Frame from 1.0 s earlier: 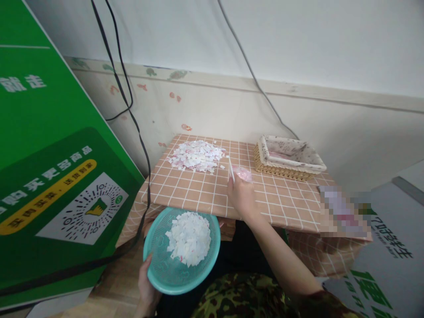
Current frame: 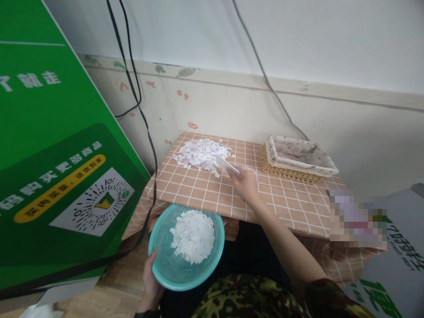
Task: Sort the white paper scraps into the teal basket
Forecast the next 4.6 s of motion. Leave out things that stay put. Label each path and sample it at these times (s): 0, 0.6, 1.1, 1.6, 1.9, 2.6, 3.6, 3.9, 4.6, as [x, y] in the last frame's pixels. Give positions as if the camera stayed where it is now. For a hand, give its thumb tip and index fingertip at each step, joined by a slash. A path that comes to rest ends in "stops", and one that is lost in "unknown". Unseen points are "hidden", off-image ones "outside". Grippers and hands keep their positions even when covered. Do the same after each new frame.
flat white rectangular scraper: [227, 165] [226, 174] [228, 176] [225, 172] [227, 169] [226, 175] [231, 182] [224, 181] [222, 183]
small bunch of white paper scraps: [216, 174] [216, 175] [216, 177] [214, 180] [214, 180] [214, 180] [212, 182] [211, 184] [209, 189]
right hand: [231, 171]/[231, 174] [231, 178]/[225, 174] [232, 177]/[227, 175] [230, 174]/[227, 175] [232, 172]/[229, 172] [231, 177]/[233, 182] [237, 187]/[233, 184] [228, 186]/[223, 184] [227, 187]/[221, 182]

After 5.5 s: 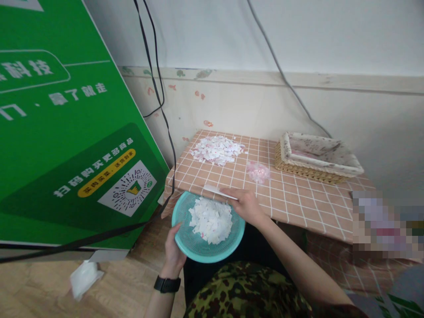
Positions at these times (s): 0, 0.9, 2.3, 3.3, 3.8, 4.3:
teal plastic basket: [208, 226] [224, 237] [216, 236] stops
flat white rectangular scraper: [219, 193] [229, 155] [235, 154] [236, 151] [231, 159] [235, 156]
left hand: [182, 224]/[187, 219] [197, 228]/[202, 226] [189, 228]/[193, 228] stops
right hand: [229, 198]/[218, 193] [234, 155]/[234, 159] [238, 153]/[243, 155] [238, 152]/[243, 154] [235, 157]/[237, 159] [240, 155]/[243, 156]

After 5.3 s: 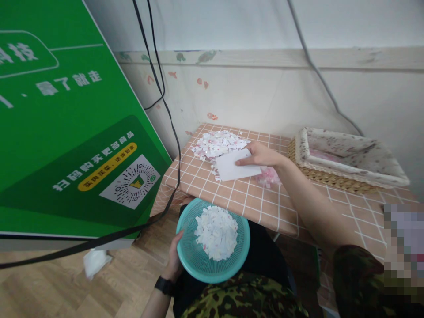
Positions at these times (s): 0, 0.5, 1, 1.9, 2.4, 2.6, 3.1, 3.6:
flat white rectangular scraper: [237, 164] [237, 164] [239, 164] [236, 158] [231, 158] [230, 160] [231, 161] [227, 158]
right hand: [240, 163]/[241, 163] [240, 163]/[243, 164] [241, 163]/[246, 163] [238, 158]/[243, 160] [233, 157]/[238, 160] [234, 160]/[239, 162] [232, 160]/[236, 162] [230, 158]/[234, 162]

